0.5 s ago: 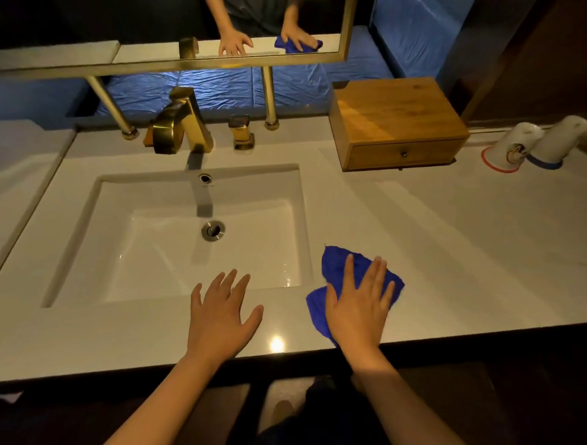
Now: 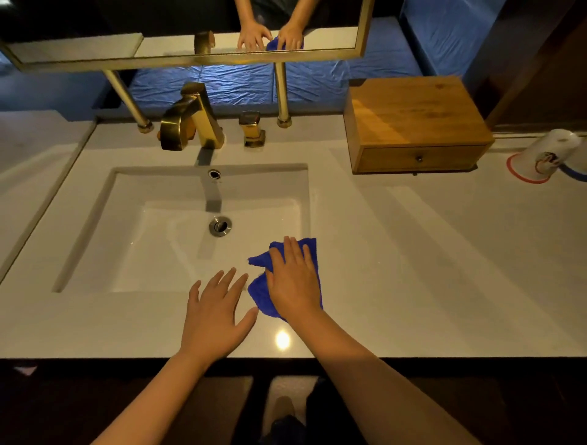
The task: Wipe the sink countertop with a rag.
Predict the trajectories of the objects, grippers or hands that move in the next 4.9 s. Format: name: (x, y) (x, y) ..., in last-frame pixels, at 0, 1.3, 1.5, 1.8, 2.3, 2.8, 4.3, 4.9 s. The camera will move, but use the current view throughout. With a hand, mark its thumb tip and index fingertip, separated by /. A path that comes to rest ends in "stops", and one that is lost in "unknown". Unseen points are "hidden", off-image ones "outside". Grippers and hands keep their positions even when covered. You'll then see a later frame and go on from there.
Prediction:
blue rag: (284, 277) (309, 265) (282, 267) (392, 239) (394, 202) (333, 205) (311, 298) (272, 256)
left hand: (254, 306)/(244, 275) (251, 281)/(239, 262) (251, 282)/(238, 262) (252, 281)/(238, 261) (251, 282)/(238, 263) (250, 282)/(239, 266) (249, 282)/(240, 264) (251, 281)/(236, 254)
right hand: (270, 267)/(274, 246) (299, 265)/(300, 236) (277, 253)/(261, 243) (392, 220)/(403, 195) (365, 206)/(381, 184) (304, 211)/(314, 184) (310, 300)/(283, 282) (267, 250)/(262, 247)

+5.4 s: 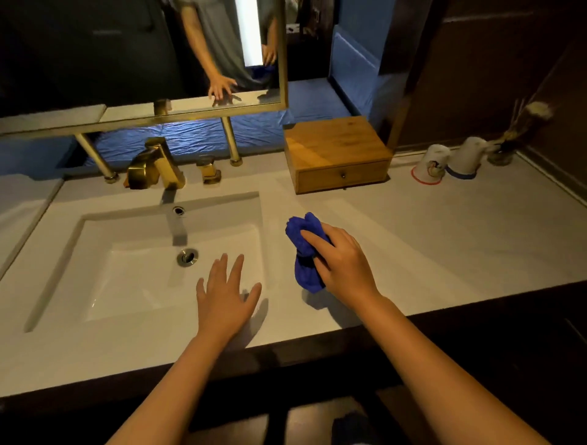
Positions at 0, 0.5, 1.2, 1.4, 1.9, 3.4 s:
blue rag: (308, 251) (465, 247) (534, 253) (495, 263) (507, 257) (504, 259)
left hand: (256, 281)/(239, 253) (375, 276)/(350, 252) (388, 287)/(356, 264) stops
right hand: (314, 254)/(305, 231) (473, 253)/(461, 225) (541, 252)/(522, 230) (499, 259)/(479, 242) (517, 279)/(528, 263) (481, 267)/(475, 238)

